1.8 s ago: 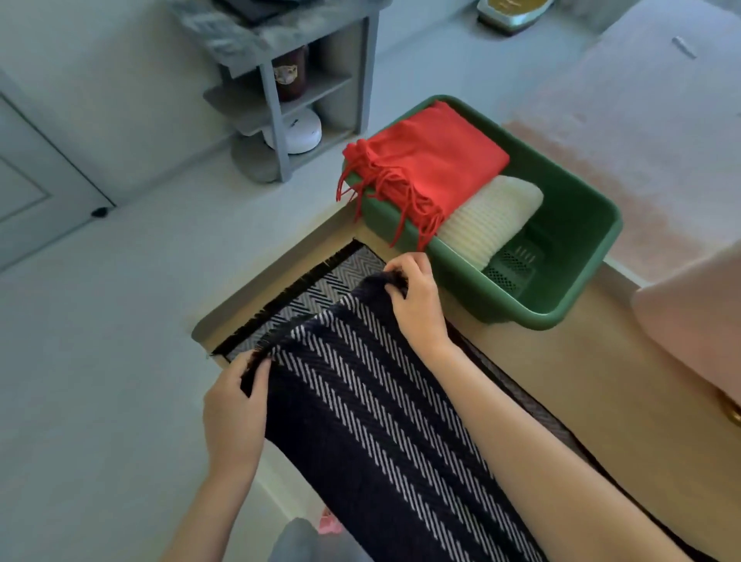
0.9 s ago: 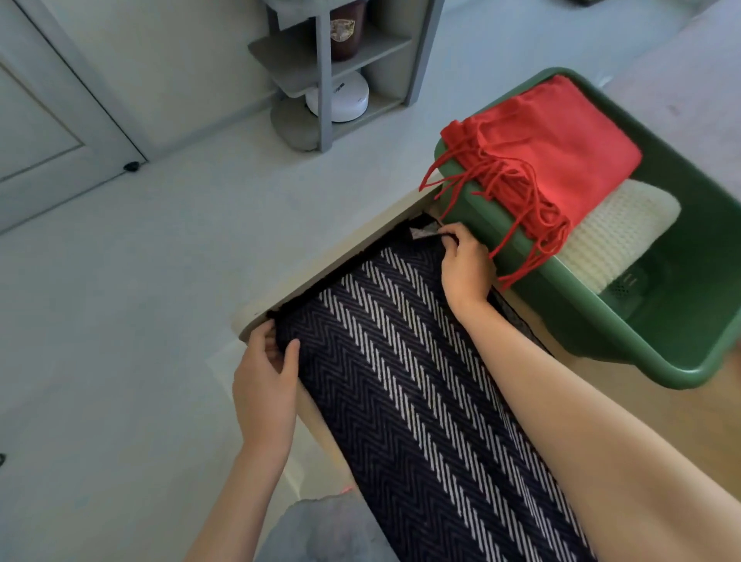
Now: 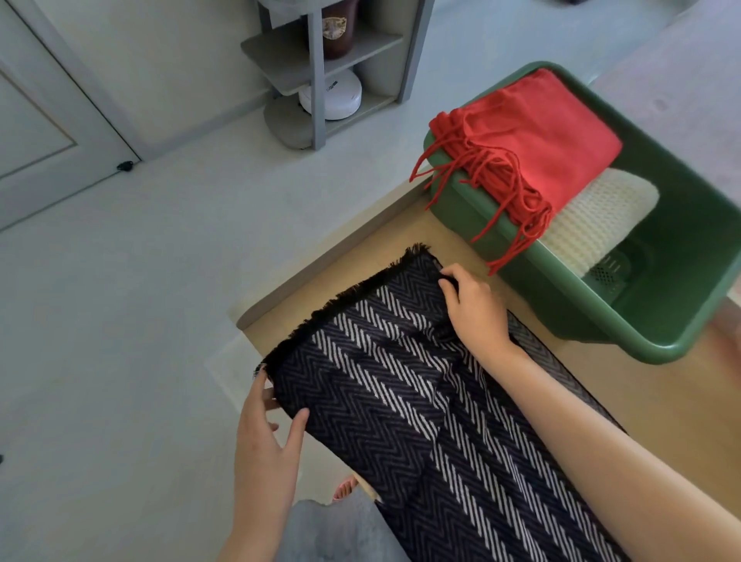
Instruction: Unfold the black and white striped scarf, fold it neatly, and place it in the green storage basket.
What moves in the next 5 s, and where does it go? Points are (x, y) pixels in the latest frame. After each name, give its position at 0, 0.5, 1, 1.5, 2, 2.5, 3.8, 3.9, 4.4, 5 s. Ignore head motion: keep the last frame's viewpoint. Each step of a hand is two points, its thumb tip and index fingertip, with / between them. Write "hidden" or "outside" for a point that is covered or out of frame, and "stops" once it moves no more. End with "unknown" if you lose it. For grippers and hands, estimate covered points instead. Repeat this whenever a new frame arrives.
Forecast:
black and white striped scarf: (457, 452) (457, 455) (448, 447) (446, 433) (453, 440) (468, 451) (494, 441) (491, 443) (488, 434) (506, 441)
left hand: (306, 403)/(267, 358) (288, 375)/(266, 367) (275, 374)/(268, 367) (257, 357)/(255, 356) (298, 360)/(298, 341) (398, 356)/(393, 317) (461, 309)/(472, 284) (471, 307)/(480, 290) (489, 282)/(488, 282) (450, 389)/(456, 364)
right hand: (444, 277)/(443, 271) (413, 262)/(438, 259) (399, 250)/(412, 250) (405, 237)/(409, 229) (421, 267)/(422, 255) (548, 396)/(557, 388) (547, 351)/(550, 349) (543, 347)/(546, 346) (548, 342)/(544, 345) (511, 517)/(526, 470)

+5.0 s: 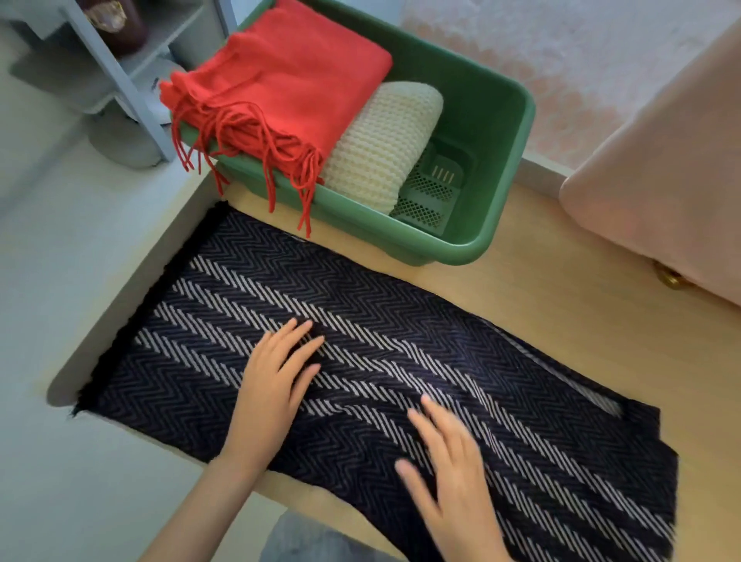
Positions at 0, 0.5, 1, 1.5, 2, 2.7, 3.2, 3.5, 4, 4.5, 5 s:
black and white striped scarf: (382, 388) (380, 395) (377, 397) (379, 386) (375, 397) (439, 422) (446, 429) (459, 432) (507, 449) (521, 458) (561, 477)
left hand: (316, 363)/(321, 335) (302, 382)/(303, 341) (406, 409)/(403, 364) (408, 404)/(406, 357) (416, 404)/(413, 361) (523, 445)/(518, 399) (522, 444)/(520, 398) (524, 445)/(518, 398) (539, 447)/(520, 397) (638, 411)/(642, 383) (644, 402)/(641, 395)
right hand: (398, 457)/(407, 406) (450, 533)/(443, 463) (553, 397)/(552, 373) (588, 355)/(592, 360) (658, 421)/(672, 404) (659, 464)/(650, 449) (689, 494)/(703, 495) (739, 502)/(730, 505) outside outside outside

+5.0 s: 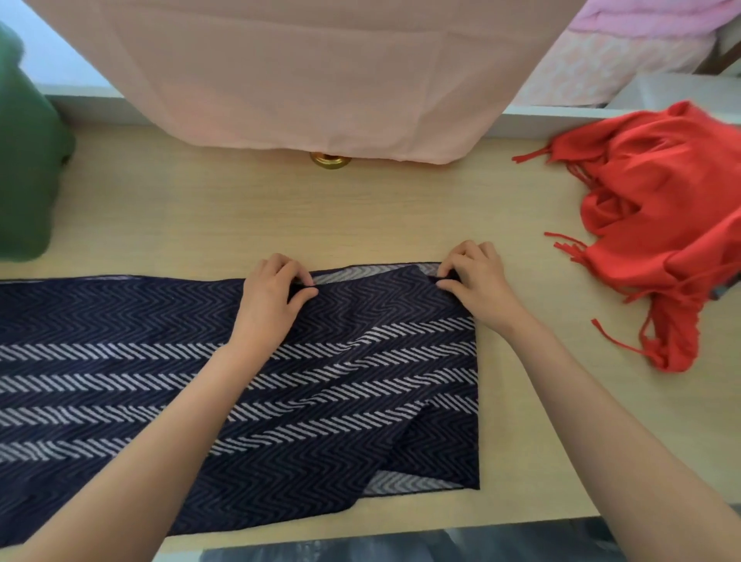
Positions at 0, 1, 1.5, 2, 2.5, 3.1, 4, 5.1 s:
black and white striped scarf: (226, 400) (230, 398) (227, 403) (210, 402) (192, 407) (195, 401) (254, 397) (256, 400)
left hand: (313, 290)/(308, 285) (366, 442)/(364, 401) (364, 449)/(361, 411) (256, 403)/(225, 363) (201, 396)/(178, 356) (219, 376)/(201, 335) (378, 393)/(367, 349) (469, 411)/(471, 410)
right hand: (437, 281)/(439, 275) (442, 463)/(443, 457) (493, 478)/(489, 479) (476, 393)/(486, 399) (488, 375)/(496, 378) (502, 333)/(514, 347) (497, 380)/(511, 387) (497, 308)/(485, 307)

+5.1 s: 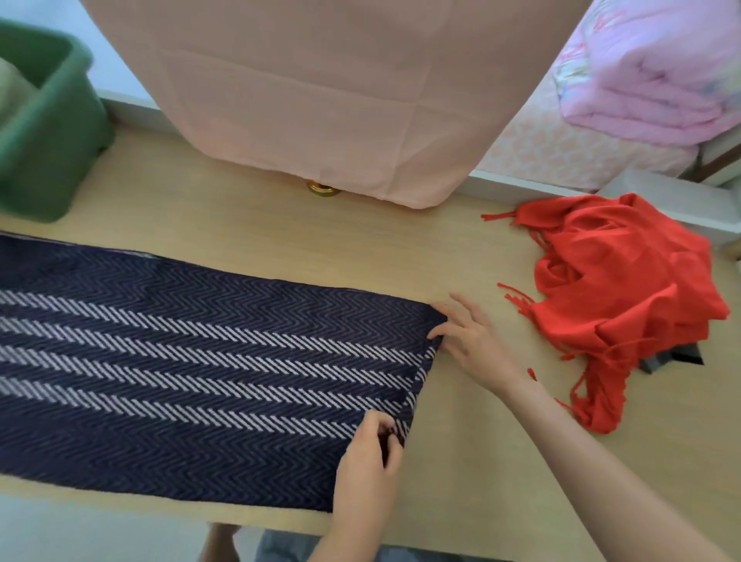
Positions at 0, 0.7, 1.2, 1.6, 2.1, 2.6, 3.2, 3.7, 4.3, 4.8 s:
black and white striped scarf: (203, 377) outside outside outside outside outside (110, 365) (194, 379) (169, 369) (178, 368)
left hand: (392, 426)/(393, 424) (56, 420)/(55, 416) outside outside outside outside outside (89, 425)/(94, 422) (25, 390)/(31, 380) (48, 404)/(53, 390)
right hand: (443, 342)/(432, 338) (114, 264)/(112, 266) outside outside outside outside (125, 275)/(136, 261) (202, 283)/(218, 277) (160, 240)/(176, 243) (173, 228)/(184, 232)

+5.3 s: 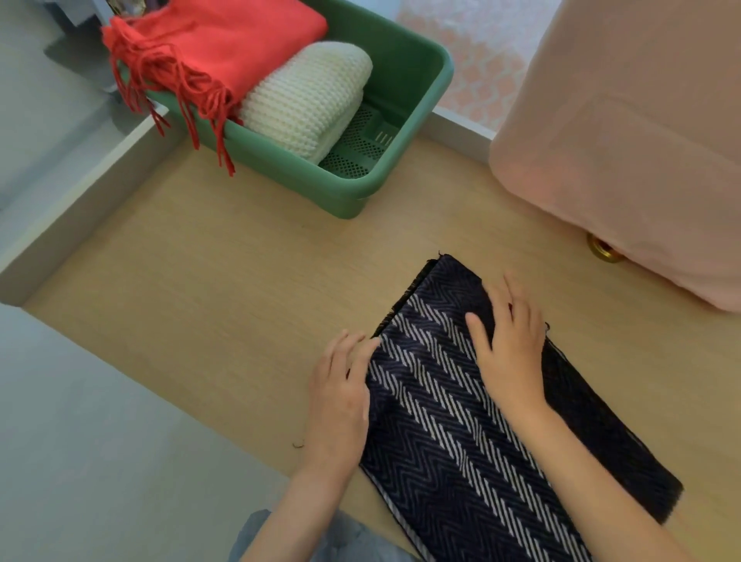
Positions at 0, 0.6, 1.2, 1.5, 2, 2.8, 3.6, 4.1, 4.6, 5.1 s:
black and white striped scarf: (486, 429) (517, 409) (506, 400) (503, 398) (487, 390) (498, 396) (501, 401) (513, 408) (504, 407) (505, 407)
left hand: (359, 382)/(371, 339) (404, 347)/(403, 311) (447, 339)/(443, 306) (463, 345)/(456, 304) (463, 342)/(459, 303) (466, 344)/(463, 306) (468, 344)/(464, 305) (514, 377)/(507, 336) (518, 404)/(515, 359) (517, 404)/(517, 360)
right hand: (472, 312)/(489, 281) (527, 390)/(540, 346) (635, 401)/(687, 397) (661, 411)/(665, 412) (598, 399)/(615, 380) (659, 410)/(651, 423) (674, 519)/(657, 517) (612, 461)/(653, 447) outside (666, 379)/(671, 372)

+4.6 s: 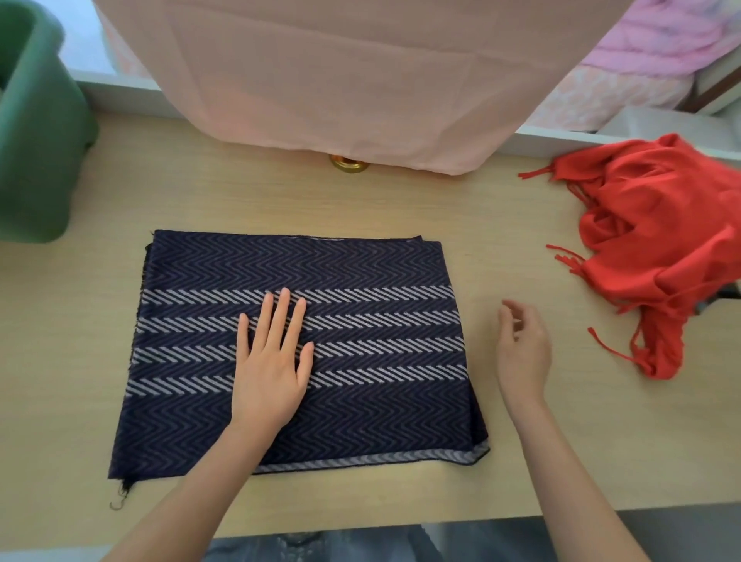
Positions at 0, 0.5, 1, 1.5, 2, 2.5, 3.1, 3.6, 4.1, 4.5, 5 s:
left hand: (308, 342)/(295, 301) (308, 341)/(297, 300) (309, 341)/(297, 300) (308, 341)/(297, 300) (308, 341)/(299, 300) (308, 342)/(298, 301) (308, 341)/(299, 300) (331, 327)/(321, 290) (407, 315)/(405, 277) (408, 314)/(405, 279) (531, 363)/(466, 327)
right hand: (506, 308)/(502, 300) (425, 255)/(433, 246) (398, 263)/(387, 235) (388, 266)/(411, 271) (446, 294)/(464, 295) (407, 280)/(414, 247) (461, 361)/(476, 356) (434, 304)/(446, 271) (461, 247)/(463, 253) (448, 276)/(458, 277) (459, 261)/(464, 267)

